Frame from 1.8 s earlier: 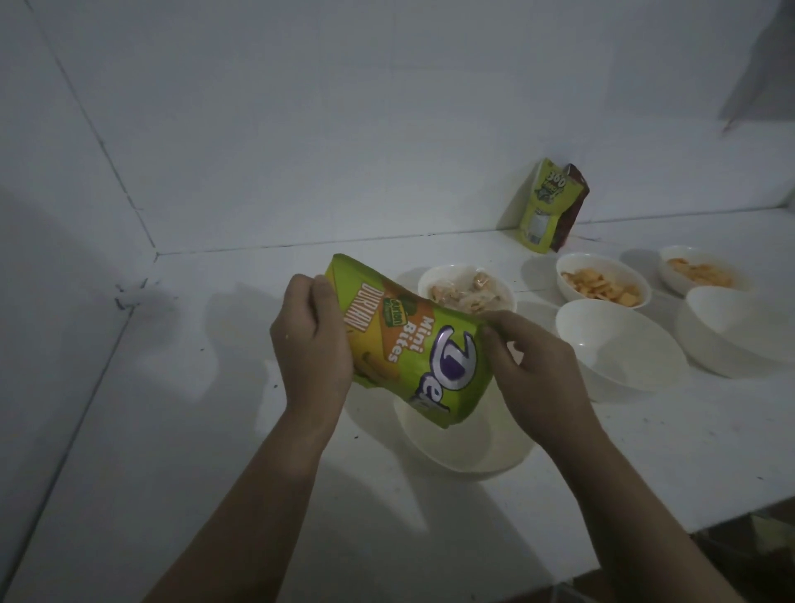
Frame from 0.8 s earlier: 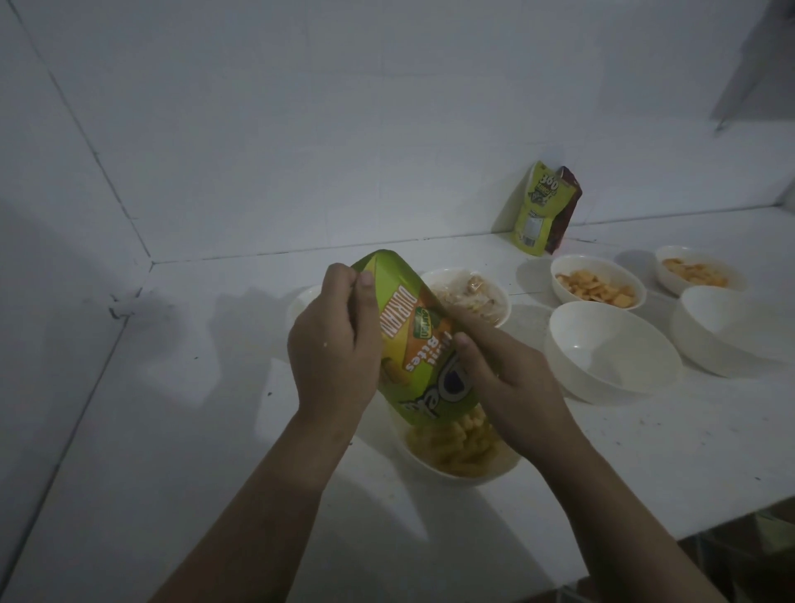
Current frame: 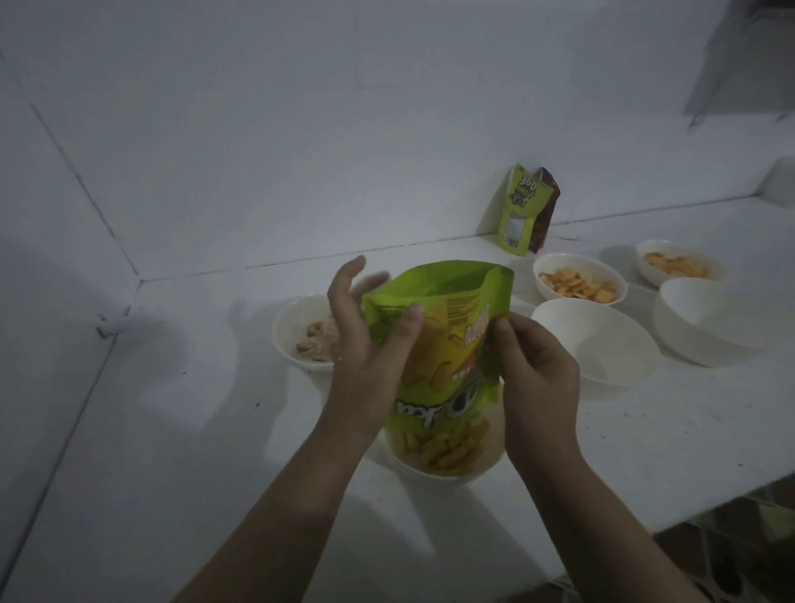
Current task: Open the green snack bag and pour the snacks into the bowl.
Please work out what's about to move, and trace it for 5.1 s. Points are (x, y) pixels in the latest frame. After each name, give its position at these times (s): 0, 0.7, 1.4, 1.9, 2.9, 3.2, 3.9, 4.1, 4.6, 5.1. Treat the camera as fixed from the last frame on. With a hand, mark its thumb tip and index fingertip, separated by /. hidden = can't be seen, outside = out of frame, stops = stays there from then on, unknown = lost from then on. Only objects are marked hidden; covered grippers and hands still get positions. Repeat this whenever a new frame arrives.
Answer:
green Deka snack bag: (440, 346) (452, 333) (444, 348) (461, 314) (439, 318) (436, 320) (625, 261) (777, 263) outside outside
left hand: (420, 306)/(386, 258) (424, 295)/(411, 280) (394, 302)/(412, 298) (426, 338)/(431, 315) (409, 281)/(405, 271) (398, 274)/(398, 263) (535, 263)/(540, 256) (658, 272)/(671, 266) outside outside
right hand: (505, 326)/(489, 318) (513, 322)/(500, 326) (489, 304)/(492, 274) (518, 280)/(510, 266) (461, 319)/(460, 296) (454, 337)/(451, 328) (663, 320)/(651, 313) outside/(783, 323) outside outside

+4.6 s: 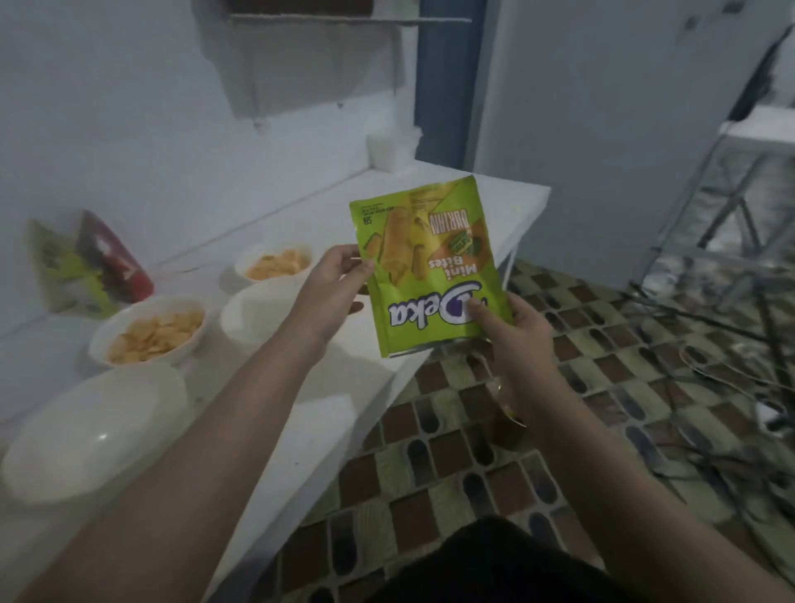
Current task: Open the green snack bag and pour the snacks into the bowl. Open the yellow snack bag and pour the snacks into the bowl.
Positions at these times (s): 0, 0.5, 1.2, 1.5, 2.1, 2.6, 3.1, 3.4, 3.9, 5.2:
green Deka snack bag: (429, 266) (571, 278) (561, 381) (536, 402) (564, 351) hidden hidden hidden hidden hidden
yellow 360 snack bag: (68, 274) (68, 274) (68, 274) (68, 274) (68, 274) (68, 274) (68, 274) (68, 274) (73, 269) (234, 182)
left hand: (368, 259)/(370, 254) (526, 271)/(518, 264) (537, 363)/(535, 356) (520, 385)/(520, 379) (566, 310)/(569, 303) (467, 149)/(475, 142) (218, 190)/(213, 174) (121, 227)/(119, 220) (44, 239)/(45, 262) (212, 155)/(222, 174)
right hand: (467, 302)/(467, 299) (588, 309)/(589, 308) (579, 393)/(576, 391) (549, 403)/(549, 406) (594, 308)/(588, 307) (502, 136)/(496, 141) (279, 142)/(273, 149) (185, 178)/(181, 187) (125, 195)/(120, 205) (260, 154)/(255, 162)

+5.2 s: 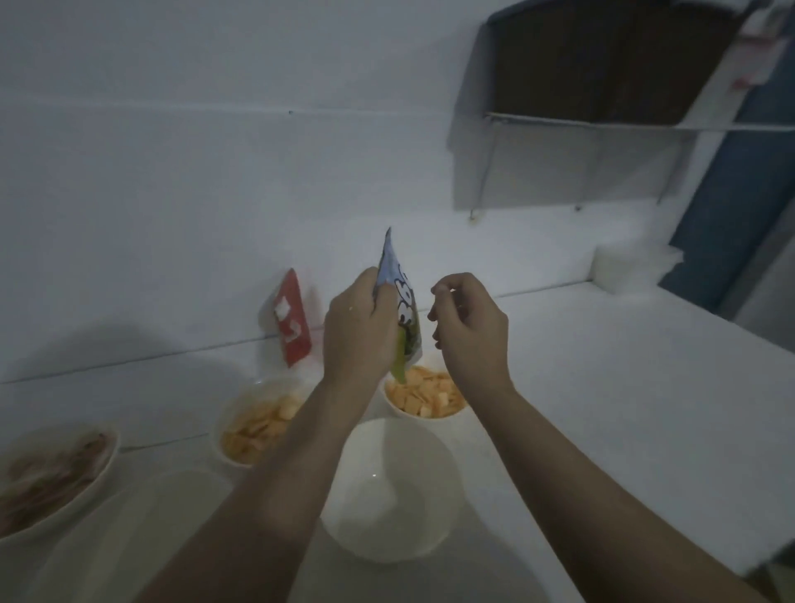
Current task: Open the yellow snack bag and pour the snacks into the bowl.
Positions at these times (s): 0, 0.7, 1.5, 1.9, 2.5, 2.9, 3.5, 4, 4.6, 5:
yellow 360 snack bag: (400, 307) (606, 437) (597, 429) (602, 429) (604, 427) (602, 426) (598, 433) (602, 438) (601, 420) (599, 421)
left hand: (384, 280)/(383, 309) (609, 409)/(602, 436) (591, 380)/(590, 403) (591, 380)/(585, 405) (593, 393)/(585, 411) (595, 392)/(590, 412) (588, 396)/(586, 416) (588, 395)/(583, 415) (582, 375)/(560, 388) (566, 382)/(561, 381)
right hand: (443, 288)/(433, 295) (619, 417)/(597, 425) (600, 387)/(593, 405) (599, 407)/(594, 419) (605, 395)/(610, 422) (608, 398)/(610, 421) (605, 402)/(601, 425) (602, 400)/(604, 415) (612, 391)/(620, 409) (613, 391)/(611, 406)

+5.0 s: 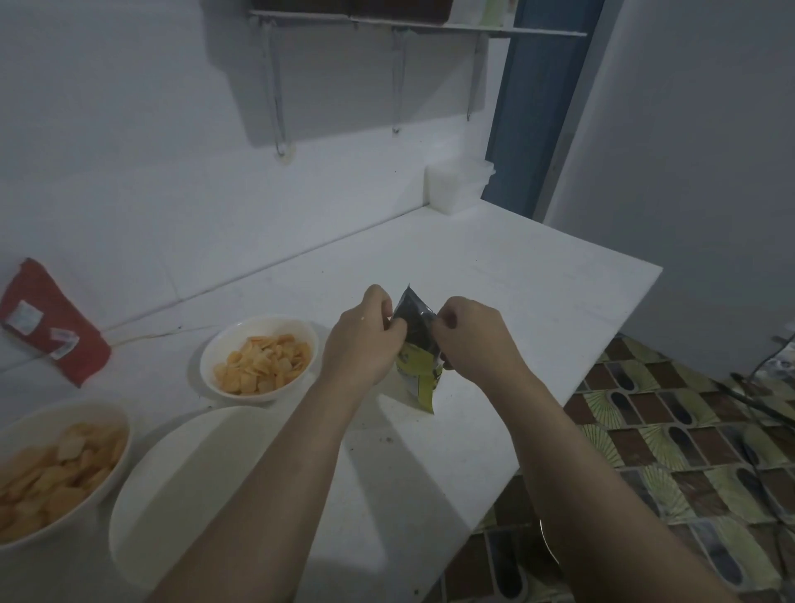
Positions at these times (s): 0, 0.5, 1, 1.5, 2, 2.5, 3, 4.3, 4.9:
yellow 360 snack bag: (419, 351) (411, 330) (335, 301) outside hidden outside outside outside outside
left hand: (394, 318)/(389, 319) (384, 294)/(390, 309) (317, 303)/(355, 308) outside unknown
right hand: (437, 315)/(438, 329) (439, 297)/(442, 320) (360, 264)/(381, 296) outside/(21, 519) unknown

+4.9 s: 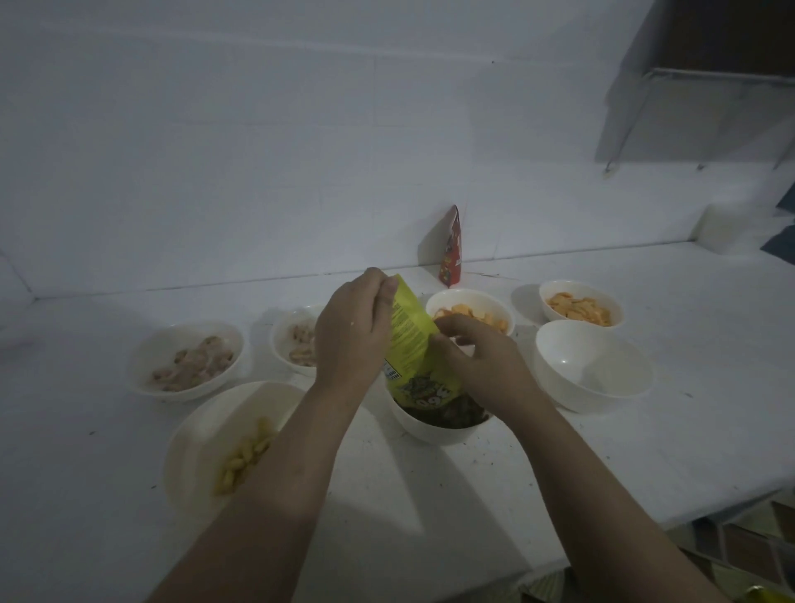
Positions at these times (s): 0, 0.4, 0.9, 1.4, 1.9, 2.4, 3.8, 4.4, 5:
yellow 360 snack bag: (417, 346) (429, 346) (447, 321) (448, 325) (448, 328) (469, 299) (432, 281) (553, 272) outside
left hand: (389, 276)/(383, 302) (411, 295)/(384, 289) (442, 291)/(421, 289) (442, 288)/(425, 277) (437, 285)/(427, 288) (443, 306)/(443, 288) (392, 268)/(403, 254) (480, 290)/(486, 325) outside
right hand: (437, 332)/(427, 326) (455, 315)/(443, 313) (505, 293)/(492, 278) (498, 298)/(484, 279) (478, 302)/(470, 291) (506, 277)/(502, 272) (458, 335)/(461, 329) (610, 316)/(597, 312) outside

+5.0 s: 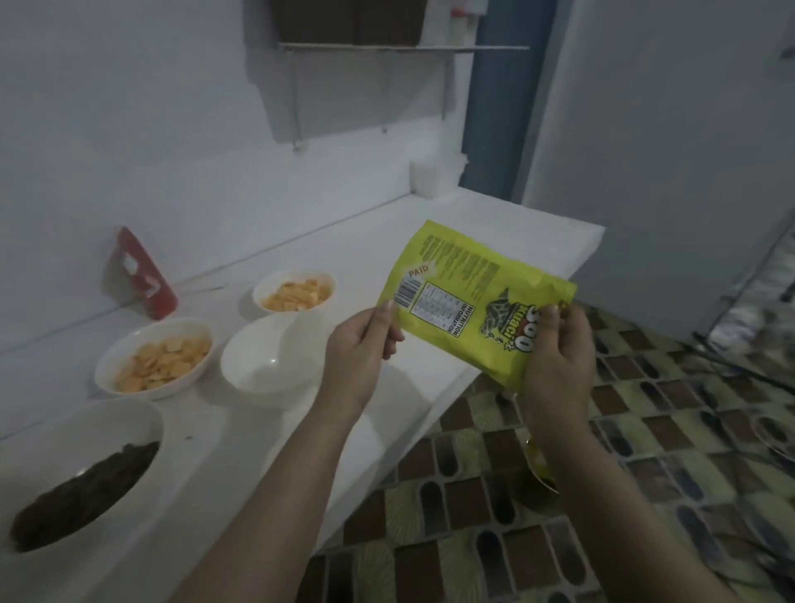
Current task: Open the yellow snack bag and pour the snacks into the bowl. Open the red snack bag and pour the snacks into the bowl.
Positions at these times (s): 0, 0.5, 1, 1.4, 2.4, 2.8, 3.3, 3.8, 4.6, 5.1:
yellow 360 snack bag: (476, 302) (689, 350) (687, 382) (628, 444) (641, 372) hidden hidden hidden hidden hidden
red snack bag: (147, 274) (147, 274) (147, 274) (147, 274) (147, 274) (147, 274) (147, 274) (149, 273) (287, 183) (431, 238)
left hand: (384, 300)/(397, 341) (578, 345)/(587, 351) (610, 365)/(613, 370) (580, 405)/(583, 408) (612, 302)/(620, 299) (484, 165)/(487, 163) (167, 172)/(172, 179) (131, 237)/(112, 249) (261, 142)/(264, 169) (419, 199)/(420, 223)
right hand: (552, 305)/(533, 318) (734, 379)/(715, 374) (725, 421)/(714, 419) (646, 463)/(641, 462) (649, 297)/(637, 300) (523, 152)/(510, 160) (239, 150)/(235, 169) (198, 187)/(208, 204) (310, 155)/(305, 173) (460, 197)/(450, 211)

